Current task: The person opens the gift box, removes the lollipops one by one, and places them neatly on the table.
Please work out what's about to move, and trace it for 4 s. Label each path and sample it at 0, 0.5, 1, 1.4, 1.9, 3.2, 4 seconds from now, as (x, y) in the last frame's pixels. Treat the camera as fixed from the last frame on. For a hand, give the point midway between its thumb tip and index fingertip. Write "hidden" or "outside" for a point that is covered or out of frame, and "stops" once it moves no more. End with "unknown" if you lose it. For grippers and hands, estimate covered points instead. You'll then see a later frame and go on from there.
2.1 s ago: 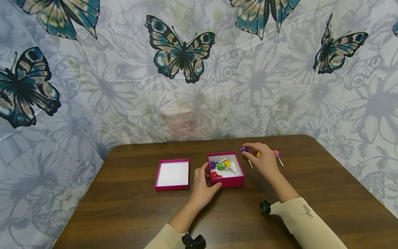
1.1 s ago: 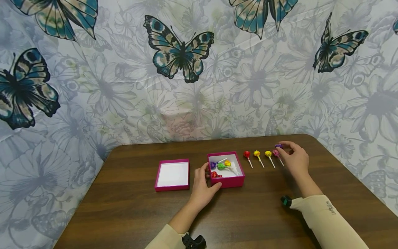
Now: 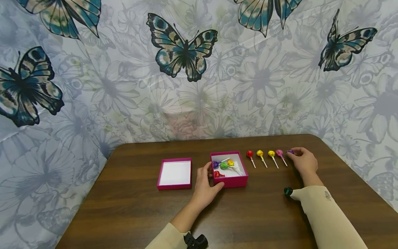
right hand: (292, 152) (291, 152) (292, 152) (293, 150) (293, 147) (246, 139) (222, 157)

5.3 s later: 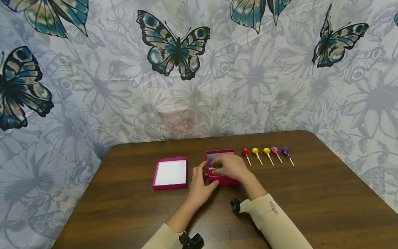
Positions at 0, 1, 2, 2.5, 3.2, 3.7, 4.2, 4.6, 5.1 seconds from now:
red lollipop: (212, 173) (212, 174) (212, 166) (218, 152) (250, 143) (276, 144) (289, 155) (292, 165) (293, 171)
right hand: (211, 171) (210, 175) (211, 168) (216, 152) (248, 143) (275, 142) (287, 155) (290, 164) (290, 169)

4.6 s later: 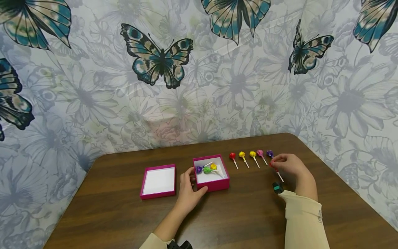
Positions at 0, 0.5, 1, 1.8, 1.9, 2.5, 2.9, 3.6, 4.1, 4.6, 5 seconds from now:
right hand: (273, 165) (274, 170) (273, 169) (273, 160) (271, 158) (254, 150) (239, 151) (219, 157) (210, 164) (205, 171) (205, 172)

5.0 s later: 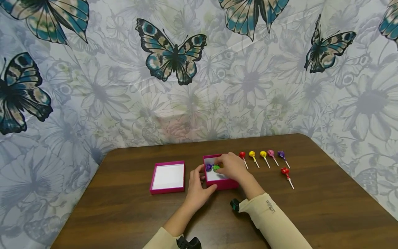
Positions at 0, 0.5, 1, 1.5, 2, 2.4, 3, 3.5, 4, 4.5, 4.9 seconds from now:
green lollipop: (216, 168) (216, 169) (216, 169) (215, 168) (215, 167) (215, 161) (227, 157) (245, 157) (259, 161) (268, 162) (273, 167)
right hand: (215, 170) (215, 171) (215, 171) (214, 169) (214, 168) (214, 163) (225, 158) (244, 158) (259, 162) (268, 163) (272, 168)

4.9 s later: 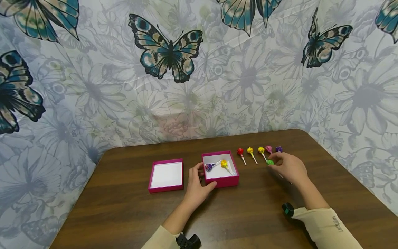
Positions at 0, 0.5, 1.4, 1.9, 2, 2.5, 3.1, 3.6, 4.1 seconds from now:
right hand: (270, 164) (270, 170) (269, 168) (270, 164) (271, 163) (270, 158) (250, 152) (233, 153) (224, 159)

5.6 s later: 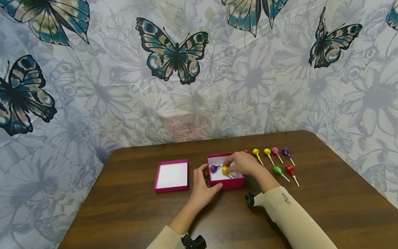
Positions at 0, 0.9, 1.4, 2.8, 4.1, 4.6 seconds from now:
yellow lollipop: (226, 171) (223, 165) (230, 155) (266, 160) (266, 169) (266, 170)
right hand: (224, 170) (223, 164) (230, 154) (267, 159) (265, 169) (265, 169)

